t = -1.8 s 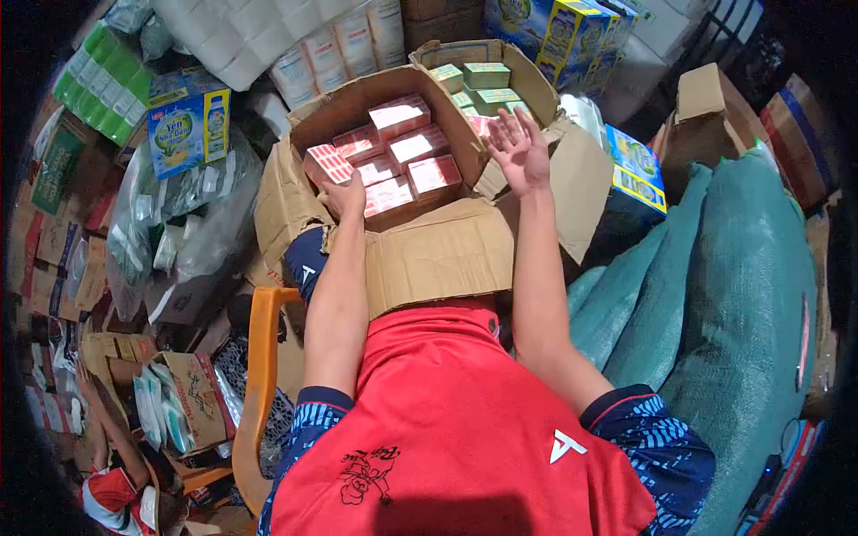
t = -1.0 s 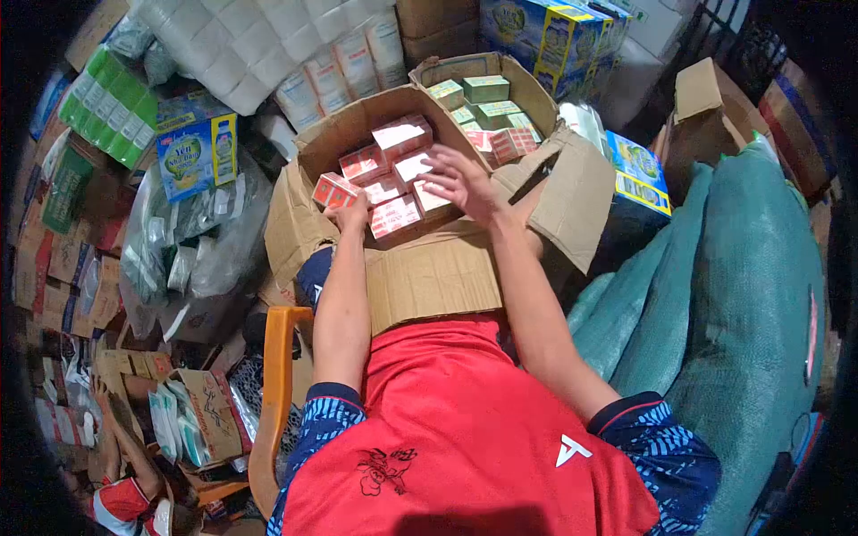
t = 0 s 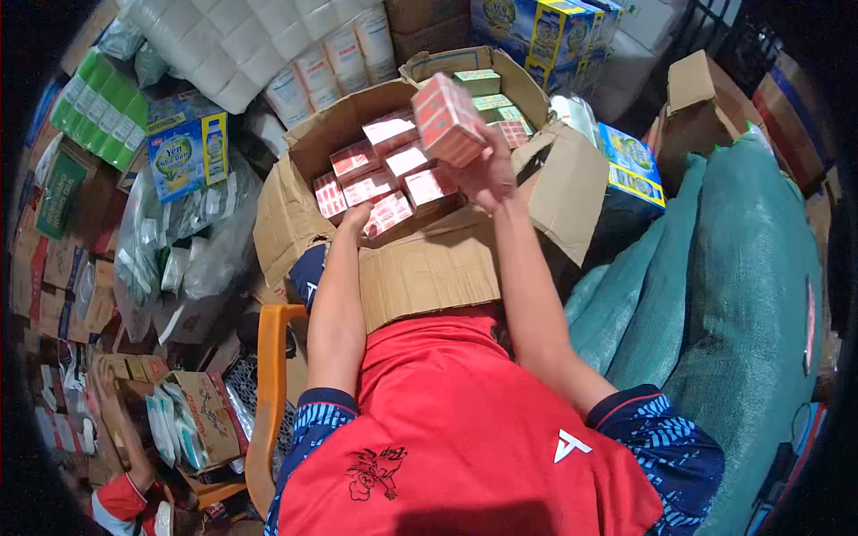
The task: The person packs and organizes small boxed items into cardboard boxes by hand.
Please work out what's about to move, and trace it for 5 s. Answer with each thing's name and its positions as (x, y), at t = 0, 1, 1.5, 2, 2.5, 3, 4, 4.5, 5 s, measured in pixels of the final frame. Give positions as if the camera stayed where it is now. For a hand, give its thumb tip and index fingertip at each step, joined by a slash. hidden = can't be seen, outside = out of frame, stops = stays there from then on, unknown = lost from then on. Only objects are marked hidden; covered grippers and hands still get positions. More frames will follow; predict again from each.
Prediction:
red and white shrink-wrapped pack: (449, 121) (502, 82) stops
red and white shrink-wrapped pack: (387, 214) (403, 222) (389, 216) (397, 191) (505, 120) (487, 108) stops
red and white shrink-wrapped pack: (430, 188) (430, 188) (430, 188) (430, 188) (430, 188) (430, 188) (435, 192) (426, 186) (478, 125)
left hand: (370, 204)/(366, 210) (395, 240)/(385, 223) (384, 201)/(365, 194) (342, 158)/(387, 159) (396, 162)/(383, 176) (413, 168)/(389, 174) (419, 174)/(414, 186) (408, 165)/(398, 179) (459, 112)/(454, 115)
right hand: (482, 124)/(449, 123) (466, 133)/(444, 131) (440, 146)/(439, 140) (418, 186)/(412, 184) (517, 120)/(509, 123) (530, 124)/(519, 118) (530, 125)/(518, 124) (525, 126)/(518, 126) (518, 120)/(490, 112)

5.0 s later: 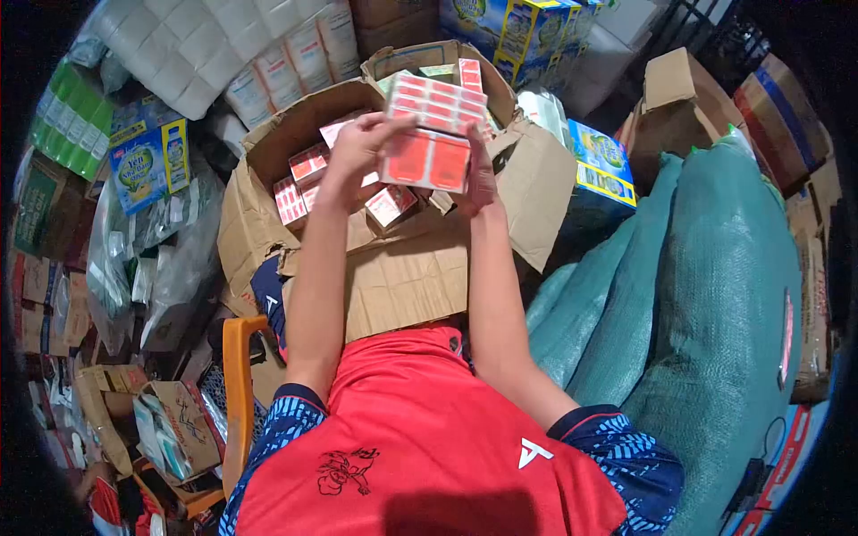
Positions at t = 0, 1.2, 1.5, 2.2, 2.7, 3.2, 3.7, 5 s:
red and white shrink-wrapped pack: (432, 131) (480, 127) stops
red and white shrink-wrapped pack: (391, 205) (395, 207) (400, 203) (401, 206) (363, 182) (413, 61) (408, 92) (408, 100)
open cardboard box with long flap: (472, 107) (472, 107) (472, 107) (441, 109) (448, 111) (451, 111) (454, 108) (452, 119)
left hand: (410, 120)/(406, 121) (388, 220)/(373, 217) (392, 214)/(383, 218) (402, 228)/(380, 207) (353, 158)/(363, 181) (425, 42)/(425, 60) (421, 73)/(432, 82) (341, 221)/(315, 191)
right hand: (474, 126)/(446, 116) (482, 137)/(457, 143) (490, 151)/(475, 165) (534, 137)/(535, 128) (542, 188)/(560, 182) (530, 178)/(558, 147) (493, 173)/(559, 162) (405, 173)/(405, 165)

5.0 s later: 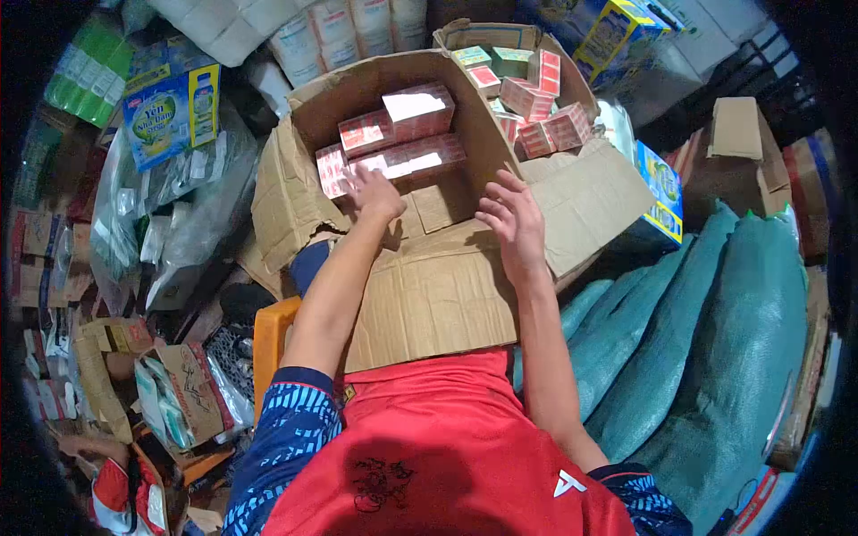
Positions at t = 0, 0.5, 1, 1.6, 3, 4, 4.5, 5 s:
red and white shrink-wrapped pack: (374, 167) (374, 167) (385, 164) (453, 156) (476, 81) stops
left hand: (396, 206)/(369, 167) (417, 181)/(420, 157) (419, 177)/(417, 148) (447, 181)/(441, 145) (552, 185)/(585, 177) (409, 109)/(402, 96) (401, 137)/(381, 106) (405, 153)/(383, 103)
right hand: (507, 189)/(501, 174) (564, 203)/(547, 185) (585, 205)/(566, 187) (594, 206)/(580, 189) (588, 230)/(557, 209) (586, 228)/(573, 212) (595, 206)/(577, 188) (582, 199)/(562, 181)

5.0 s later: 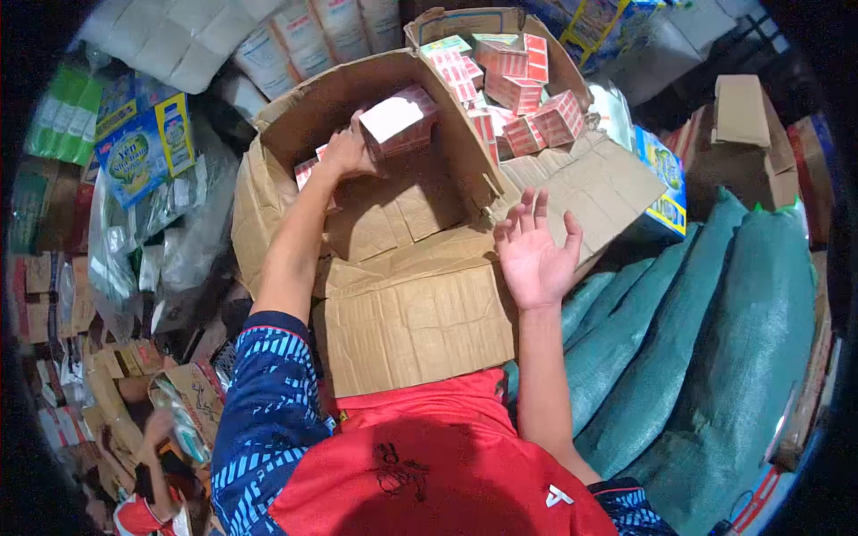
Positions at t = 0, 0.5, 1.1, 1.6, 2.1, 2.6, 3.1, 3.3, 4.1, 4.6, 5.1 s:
stack of red and white packs: (397, 123) (399, 124) (400, 125) (397, 125) (404, 140) (485, 20) (505, 32) (477, 63) (465, 65) stops
red and white shrink-wrapped pack: (306, 173) (306, 173) (306, 173) (306, 173) (306, 173) (306, 173) (306, 173) (306, 173) (310, 178) (359, 207) (397, 164)
left hand: (383, 162)/(355, 110) (390, 158)/(361, 110) (387, 154)/(367, 116) (368, 147)/(364, 117) (386, 172)/(384, 149) (481, 56)/(453, 8) (536, 44)/(473, 38) (524, 83)/(478, 77) (347, 190)/(308, 165) (367, 196)/(371, 204) (396, 158)/(394, 162)
right hand: (571, 214)/(547, 194) (576, 215)/(553, 197) (576, 219)/(557, 203) (576, 219)/(554, 203) (573, 223)/(555, 212) (576, 218)/(561, 205) (593, 225)/(577, 210) (590, 225)/(575, 212) (573, 219)/(563, 208) (567, 216)/(557, 207) (578, 216)/(567, 206)

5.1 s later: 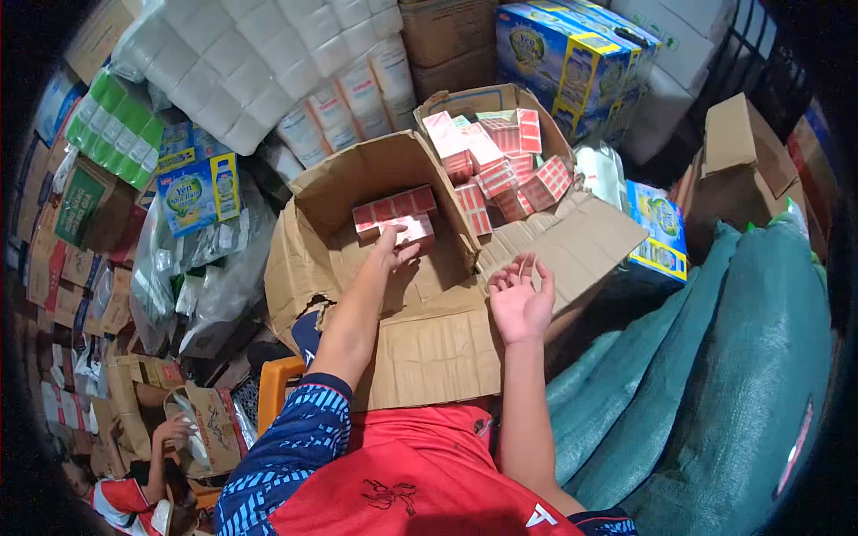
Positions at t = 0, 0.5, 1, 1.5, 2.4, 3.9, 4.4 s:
red and white shrink-wrapped pack: (408, 232) (424, 226) stops
red and white shrink-wrapped pack: (472, 209) (472, 209) (497, 183) (508, 167) (504, 163) (394, 222) (379, 249)
left hand: (404, 226)/(404, 230) (415, 221)/(418, 226) (386, 274)/(392, 273) (389, 285)/(393, 291) (391, 285)/(393, 282) (333, 230)/(368, 214) (370, 237)/(382, 232)
right hand: (540, 263)/(533, 255) (537, 261)/(530, 254) (505, 183)/(504, 195) (516, 173)/(505, 184) (500, 162)/(495, 180) (407, 247)/(421, 210) (414, 252)/(416, 241)

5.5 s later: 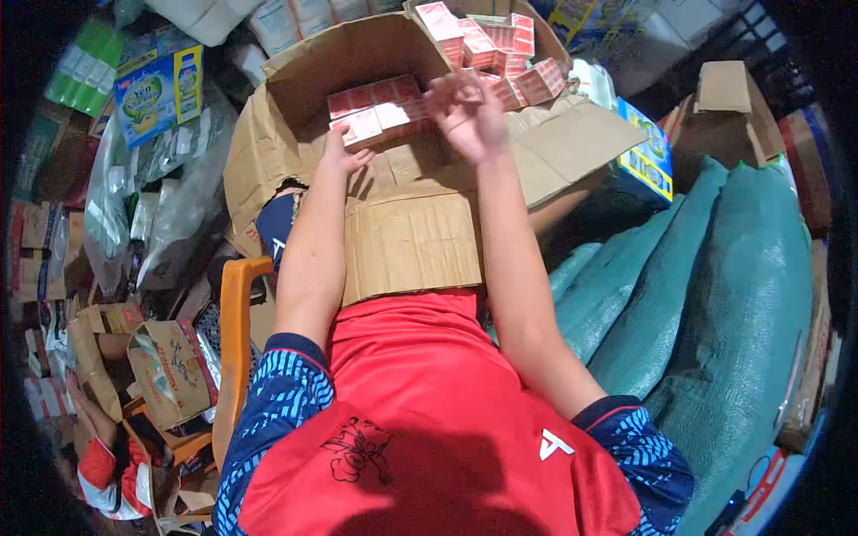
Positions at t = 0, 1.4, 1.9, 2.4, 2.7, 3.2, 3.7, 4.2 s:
red and white shrink-wrapped pack: (539, 82) (536, 82) (542, 80) (549, 56) (492, 53) (446, 111) (349, 89) (316, 128)
left hand: (348, 128)/(355, 134) (370, 137)/(373, 144) (376, 140)/(377, 144) (377, 136)/(377, 142) (357, 58)/(393, 59) (425, 110)/(432, 101) (338, 86)/(351, 96) (313, 122)/(323, 127)
right hand: (478, 74)/(454, 67) (555, 79)/(511, 83) (551, 85)/(519, 79) (539, 75)/(521, 78) (503, 84)/(502, 75) (474, 103)/(477, 87) (482, 91)/(482, 85) (482, 94)/(481, 90)

